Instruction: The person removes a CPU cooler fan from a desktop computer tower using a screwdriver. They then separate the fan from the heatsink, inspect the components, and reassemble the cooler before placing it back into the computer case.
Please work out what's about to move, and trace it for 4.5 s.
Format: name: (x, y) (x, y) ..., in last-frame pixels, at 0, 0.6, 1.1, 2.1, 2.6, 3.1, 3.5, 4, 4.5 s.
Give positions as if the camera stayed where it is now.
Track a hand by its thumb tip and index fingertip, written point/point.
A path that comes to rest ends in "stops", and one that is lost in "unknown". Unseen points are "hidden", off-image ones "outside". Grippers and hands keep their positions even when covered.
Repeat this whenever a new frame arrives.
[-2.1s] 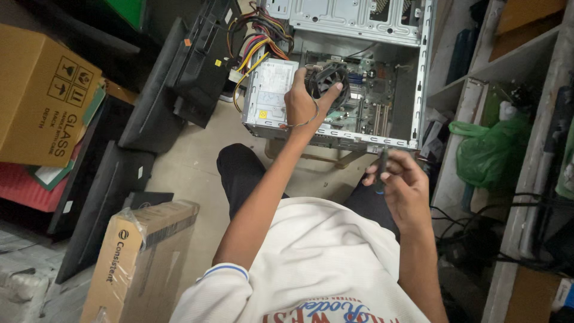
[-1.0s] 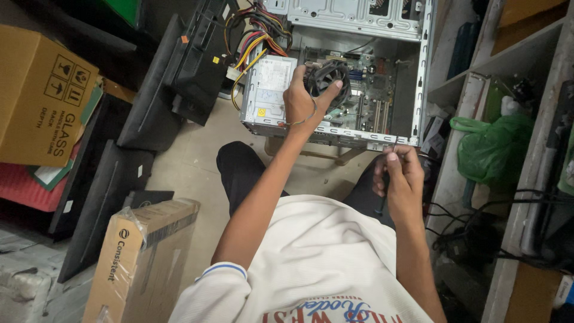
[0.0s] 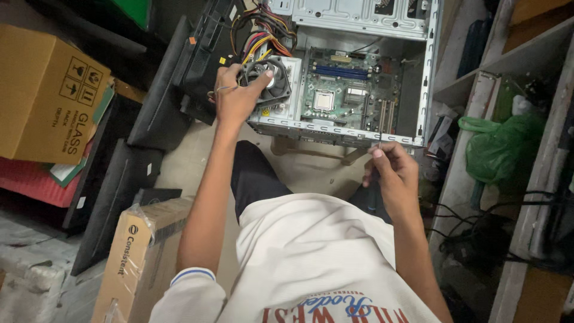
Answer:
screwdriver with dark green handle: (373, 184) (357, 183) (329, 184) (328, 186) (316, 183) (301, 186) (298, 184) (301, 179) (346, 170)
left hand: (270, 76)/(246, 72) (265, 103)/(238, 90) (327, 196)/(321, 186) (328, 202)/(321, 194) (316, 199)/(309, 190) (303, 199)/(298, 193) (301, 197)/(296, 191) (315, 183)/(311, 179) (285, 150)/(281, 135)
right hand: (374, 151)/(370, 154) (362, 153)/(360, 153) (342, 162)/(342, 160) (472, 119)/(465, 117) outside unknown

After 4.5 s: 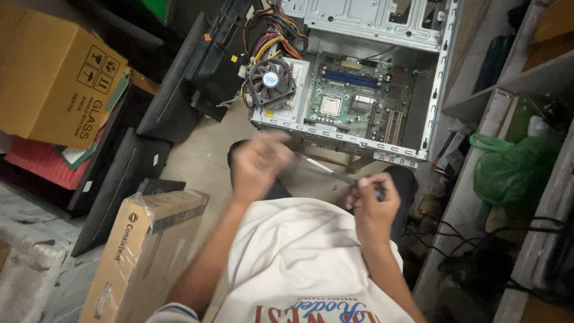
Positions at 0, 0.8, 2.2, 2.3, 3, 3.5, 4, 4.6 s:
CPU cooler with black fan and metal heatsink: (271, 83) (273, 81) (273, 92) (273, 94) (310, 131) (325, 144) (325, 148) (341, 199)
screwdriver with dark green handle: (345, 179) (370, 171) (369, 173) (370, 172) (383, 178) (397, 187) (393, 186) (393, 248)
left hand: (285, 154)/(283, 140) (269, 80)/(246, 84) (273, 103)/(253, 68) (272, 108)/(252, 71) (318, 151)/(288, 111) (342, 166)/(315, 122) (342, 163)/(315, 129) (316, 244)/(331, 183)
right hand: (362, 180)/(366, 183) (388, 177)/(391, 180) (384, 179)/(388, 181) (386, 179)/(390, 181) (399, 188)/(410, 192) (409, 196)/(424, 211) (409, 195)/(419, 210) (404, 253)/(372, 242)

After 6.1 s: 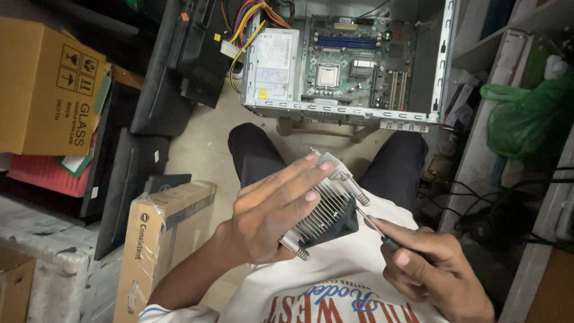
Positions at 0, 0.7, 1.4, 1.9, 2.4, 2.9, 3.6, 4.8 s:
CPU cooler with black fan and metal heatsink: (324, 203) (322, 203) (317, 189) (312, 192) (328, 96) (330, 59) stops
screwdriver with dark green handle: (387, 240) (384, 237) (374, 217) (383, 235) (384, 136) (374, 91) (372, 83) (376, 86)
left hand: (323, 240)/(313, 191) (319, 245)/(311, 193) (321, 222)/(307, 176) (299, 237)/(303, 182) (332, 122)/(325, 73) (333, 82)/(328, 38) (332, 81)/(330, 35) (333, 82)/(326, 38)
right hand: (400, 252)/(374, 221) (387, 254)/(375, 217) (380, 238)/(375, 203) (405, 233)/(370, 221) (399, 147)/(371, 130) (382, 94)/(363, 77) (376, 102)/(374, 65) (373, 91)/(364, 67)

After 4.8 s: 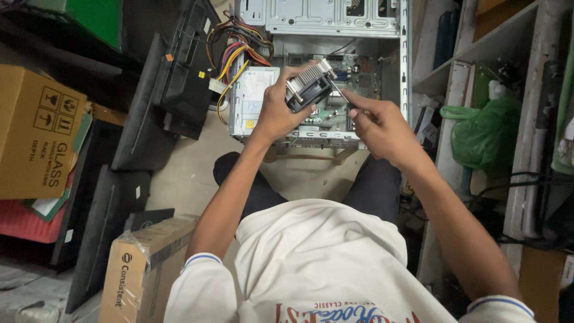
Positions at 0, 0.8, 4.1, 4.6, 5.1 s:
CPU cooler with black fan and metal heatsink: (309, 86) (304, 76) (317, 77) stops
screwdriver with dark green handle: (354, 108) (365, 80) (330, 32) stops
left hand: (315, 106)/(305, 68) (316, 94)/(299, 62) (313, 68)/(316, 67) stops
right hand: (353, 112)/(342, 91) (360, 81)/(376, 69) (334, 15)/(341, 13) unknown

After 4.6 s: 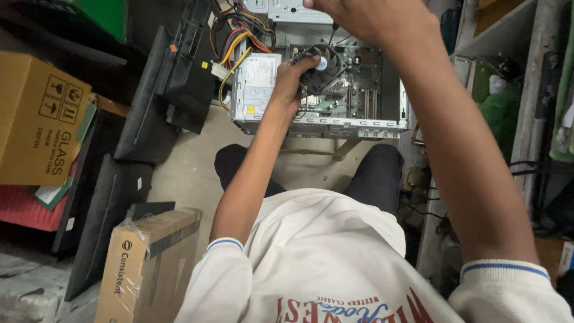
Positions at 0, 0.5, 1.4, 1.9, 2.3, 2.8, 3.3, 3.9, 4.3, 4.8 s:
CPU cooler with black fan and metal heatsink: (320, 69) (320, 67) (320, 68) (318, 69) (319, 72) (319, 73) (319, 75) (319, 74) (315, 66) (309, 57)
screwdriver with dark green handle: (335, 21) (335, 20) (337, 17) (336, 21) (338, 19) (338, 12) (335, 21) (337, 13) (327, 19) (364, 51)
left hand: (316, 58)/(318, 57) (316, 58)/(318, 57) (315, 60)/(317, 56) (315, 64)/(315, 57) (316, 65)/(316, 59) (317, 66)/(316, 61) (317, 67)/(317, 63) (319, 70)/(315, 57) (315, 65)/(310, 50) (318, 62)/(300, 42)

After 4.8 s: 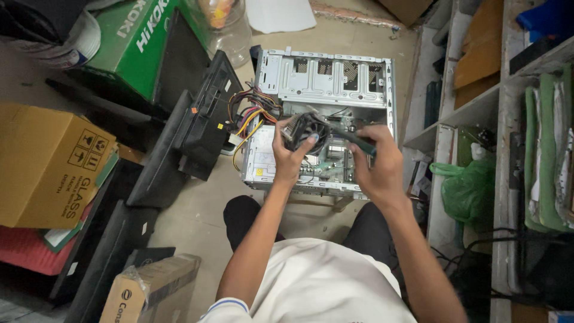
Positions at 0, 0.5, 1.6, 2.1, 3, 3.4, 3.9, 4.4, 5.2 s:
CPU cooler with black fan and metal heatsink: (307, 133) (309, 132) (309, 133) (297, 146) (259, 150) stops
screwdriver with dark green handle: (352, 139) (356, 147) (364, 150) (380, 155) (367, 161) (354, 178) (331, 206) (333, 216) (306, 230)
left hand: (315, 138)/(299, 120) (322, 144)/(304, 120) (319, 143)/(303, 122) (300, 146)/(285, 129) (255, 145)/(233, 131) (319, 163)/(317, 154) (330, 190)/(331, 192) (334, 203)/(335, 201) (305, 216)/(309, 218)
right hand: (352, 144)/(363, 131) (368, 154)/(370, 153) (373, 159)/(383, 154) (395, 167)/(399, 164) (383, 173)/(385, 169) (373, 189)/(374, 184) (351, 185)/(352, 179) (342, 166)/(341, 164) (516, 124)/(522, 115)

